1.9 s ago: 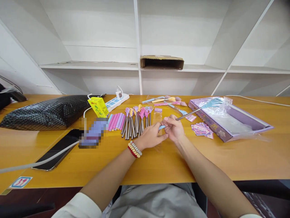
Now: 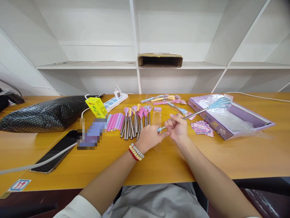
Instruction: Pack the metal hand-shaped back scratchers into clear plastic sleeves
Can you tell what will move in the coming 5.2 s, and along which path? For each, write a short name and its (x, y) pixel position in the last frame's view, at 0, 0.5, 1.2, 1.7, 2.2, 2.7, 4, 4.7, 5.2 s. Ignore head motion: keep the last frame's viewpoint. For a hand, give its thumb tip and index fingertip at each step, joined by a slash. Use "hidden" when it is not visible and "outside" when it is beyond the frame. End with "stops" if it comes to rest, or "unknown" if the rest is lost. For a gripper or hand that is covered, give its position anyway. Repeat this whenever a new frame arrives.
metal back scratcher with blue claw: (196, 113) (195, 114) (222, 114) (184, 115) (177, 118) (176, 119) (170, 128) (170, 133) (170, 137)
light blue handle grip: (159, 130) (160, 130) (146, 125) (149, 119) (147, 124) (152, 121) (154, 125) (157, 126) (160, 123)
left hand: (168, 134)/(159, 133) (170, 133)/(159, 134) (155, 126)/(147, 132) (150, 121)/(152, 113) (149, 122)/(152, 121) (154, 125)/(154, 122) (155, 128)/(155, 118) (158, 130)/(158, 122) (161, 132)/(158, 119)
right hand: (171, 115)/(180, 123) (174, 115)/(180, 123) (212, 109)/(211, 117) (186, 106)/(184, 112) (177, 109)/(177, 116) (176, 110)/(175, 117) (166, 120)/(168, 128) (165, 122)/(168, 123) (160, 122)/(160, 123)

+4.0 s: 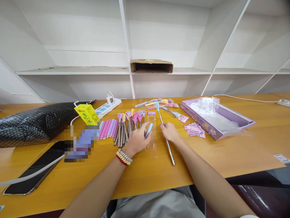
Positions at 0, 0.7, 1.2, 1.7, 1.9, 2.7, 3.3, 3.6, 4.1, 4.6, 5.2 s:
metal back scratcher with blue claw: (164, 132) (165, 137) (165, 141) (165, 141) (165, 141) (165, 141) (165, 141) (165, 141) (165, 141) (165, 141) (165, 138)
light blue handle grip: (149, 130) (151, 131) (154, 128) (167, 118) (160, 124) (124, 113) (100, 125) (99, 129) stops
left hand: (150, 133)/(150, 123) (153, 135)/(153, 127) (156, 138)/(152, 124) (154, 135)/(153, 128) (154, 134)/(154, 129) (126, 116)/(125, 114) (104, 123)/(100, 127) (101, 126)/(100, 127) (101, 139)/(103, 122) (102, 138)/(103, 122) (146, 127)/(148, 120)
right hand: (160, 125)/(163, 132) (159, 126)/(163, 127) (155, 127)/(154, 128) (169, 113)/(166, 122) (160, 122)/(158, 124) (155, 129)/(152, 123) (155, 129)/(153, 123) (155, 130)/(153, 124) (156, 129)/(153, 123) (156, 129)/(154, 124) (162, 130)/(165, 133)

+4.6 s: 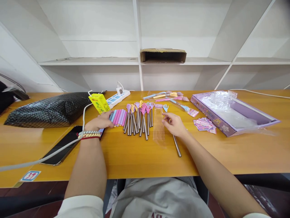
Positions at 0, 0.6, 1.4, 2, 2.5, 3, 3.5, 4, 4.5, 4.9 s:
metal back scratcher with blue claw: (173, 133) (172, 130) (167, 119) (174, 117) (174, 117) (168, 121) (167, 119) (138, 112) hidden hidden
left hand: (112, 125)/(113, 111) (154, 117)/(156, 111) (167, 127)/(161, 131) (162, 129)/(162, 128) (156, 123)/(150, 125) (162, 125)/(156, 128) (161, 123)/(161, 124) (140, 116)/(138, 117) (148, 115)/(144, 113) (157, 125)/(154, 118)
right hand: (164, 121)/(162, 115) (169, 122)/(172, 126) (168, 113)/(168, 117) (193, 104)/(193, 108) (206, 103)/(201, 111) (185, 107)/(183, 114) (190, 103)/(177, 108) (183, 104)/(174, 110) (169, 113)/(168, 120) (165, 117)/(166, 122)

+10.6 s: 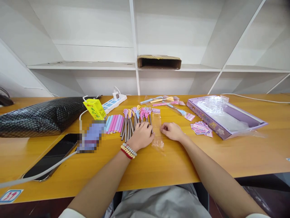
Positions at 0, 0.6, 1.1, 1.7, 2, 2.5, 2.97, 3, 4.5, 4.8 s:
empty clear plastic sleeve: (157, 131) (157, 131) (157, 131) (165, 150) (162, 160) (165, 165) (159, 166) (159, 166) (156, 169) (156, 168)
pink and purple label card: (156, 111) (156, 111) (156, 111) (164, 120) (163, 127) (164, 130) (162, 130) (163, 130) (172, 117) (183, 118)
left hand: (154, 133)/(153, 130) (154, 131)/(154, 128) (152, 131)/(153, 129) (162, 148)/(163, 150) (162, 141)/(163, 140) (163, 145)/(166, 140) (161, 135)/(159, 125) (161, 135)/(160, 125) (156, 130)/(158, 121) (155, 129)/(158, 124)
right hand: (162, 130)/(163, 131) (167, 117)/(167, 118) (178, 113)/(178, 110) (163, 122)/(161, 116) (165, 129)/(162, 124) (166, 126)/(163, 125) (166, 122)/(169, 122) (166, 122)/(169, 122) (174, 116)/(174, 117) (186, 116)/(184, 116)

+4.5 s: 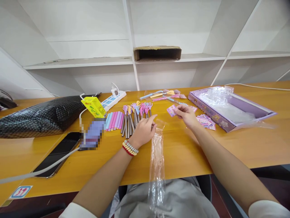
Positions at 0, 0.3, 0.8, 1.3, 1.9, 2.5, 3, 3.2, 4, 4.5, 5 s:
empty clear plastic sleeve: (157, 163) (157, 163) (157, 163) (155, 162) (161, 163) (172, 140) (184, 107) (211, 82) (221, 98) hidden hidden
pink and purple label card: (172, 111) (184, 112) (198, 121) hidden hidden hidden hidden hidden hidden hidden hidden
packaged blue back scratcher: (181, 105) (181, 105) (181, 105) (181, 105) (181, 105) (181, 105) (181, 105) (181, 105) (182, 105) (173, 95) (169, 112)
left hand: (156, 125)/(158, 116) (155, 124)/(157, 119) (155, 125)/(158, 122) (156, 125)/(159, 120) (155, 124)/(158, 119) (141, 117)/(140, 111) (144, 115)/(138, 107) (147, 117)/(144, 110) (154, 126)/(155, 125) (154, 127)/(155, 126) (150, 120)/(151, 113)
right hand: (174, 110)/(175, 111) (187, 109)/(185, 110) (191, 111)/(192, 108) (163, 125)/(163, 128) (162, 126)/(162, 126) (163, 144)/(156, 120) (181, 109)/(182, 98) (208, 93)/(211, 87) (186, 101)/(186, 98) (183, 98)/(182, 95) (182, 99)/(177, 102)

